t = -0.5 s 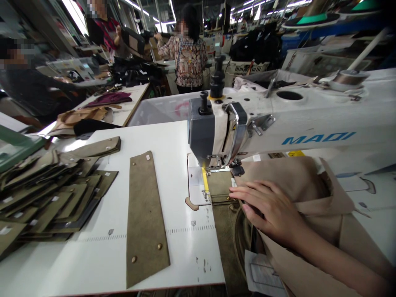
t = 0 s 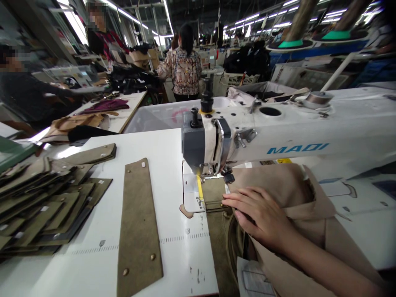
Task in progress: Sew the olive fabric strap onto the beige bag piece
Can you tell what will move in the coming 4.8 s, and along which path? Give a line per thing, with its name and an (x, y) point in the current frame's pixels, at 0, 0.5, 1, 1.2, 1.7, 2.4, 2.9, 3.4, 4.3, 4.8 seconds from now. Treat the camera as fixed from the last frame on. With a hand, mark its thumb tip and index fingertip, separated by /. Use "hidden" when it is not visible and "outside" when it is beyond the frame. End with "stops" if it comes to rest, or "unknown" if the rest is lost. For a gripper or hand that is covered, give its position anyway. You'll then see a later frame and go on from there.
olive fabric strap with snaps: (140, 227) (146, 193) (150, 168) (153, 200) (162, 221) (191, 232) (184, 229) (185, 221) (186, 206) (186, 211)
beige bag piece with olive trim: (282, 223) (280, 217) (277, 213) (277, 213) (277, 212) (277, 207) (278, 210) (274, 206) (270, 203) (270, 203)
small white sticker: (227, 189) (227, 189) (227, 189) (227, 189) (227, 189) (227, 189) (209, 199) (238, 189) (354, 148) hidden
right hand: (236, 210)/(222, 205) (230, 210)/(217, 205) (231, 210)/(219, 205) (231, 210)/(219, 206) (226, 211)/(211, 200) (226, 213)/(209, 200) (215, 198)/(209, 195) (211, 198)/(207, 202) (358, 154)/(371, 153) outside

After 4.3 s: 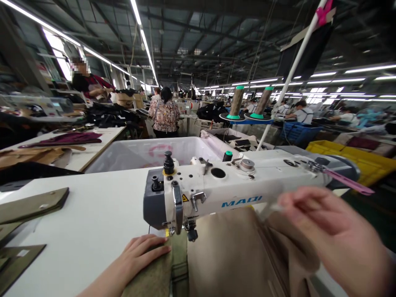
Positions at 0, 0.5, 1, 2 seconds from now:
olive fabric strap with snaps: (152, 276) (149, 286) (154, 296) outside
left hand: (150, 255)/(168, 248) (150, 258)/(169, 246) (156, 282)/(176, 265) (160, 276)/(177, 260)
right hand: (279, 213)/(287, 210) (305, 188)/(331, 190) (183, 287)/(178, 262) (187, 288)/(179, 273)

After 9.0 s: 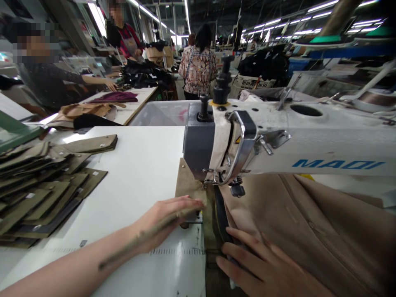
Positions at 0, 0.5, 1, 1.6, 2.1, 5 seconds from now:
olive fabric strap with snaps: (184, 206) (186, 204) (191, 244) (190, 241) (193, 223) (188, 191)
beige bag piece with olive trim: (297, 227) (301, 231) (320, 260) (312, 250) (293, 227) (276, 211)
left hand: (181, 220)/(198, 205) (185, 229)/(199, 208) outside outside/(215, 270) (192, 271)/(212, 239) (180, 219)/(201, 209)
right hand: (236, 274)/(218, 260) (229, 277)/(216, 251) (233, 282)/(217, 258) (238, 285)/(219, 265) (227, 245)/(213, 233) (210, 208)/(209, 207)

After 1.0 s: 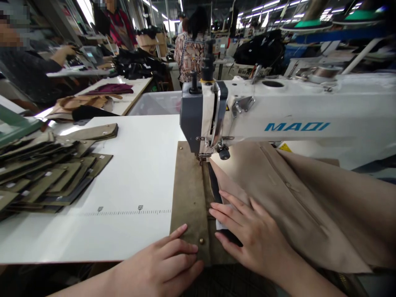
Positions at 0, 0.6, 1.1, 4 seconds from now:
olive fabric strap with snaps: (189, 205) (188, 204) (191, 192) (186, 167)
beige bag piece with olive trim: (285, 202) (280, 196) (268, 183) (259, 179)
left hand: (192, 271)/(203, 266) (193, 258)/(209, 222) (190, 225)/(206, 202) (179, 190)/(197, 179)
right hand: (222, 226)/(210, 213) (225, 226)/(212, 217) (218, 203)/(207, 196) (205, 181)/(204, 180)

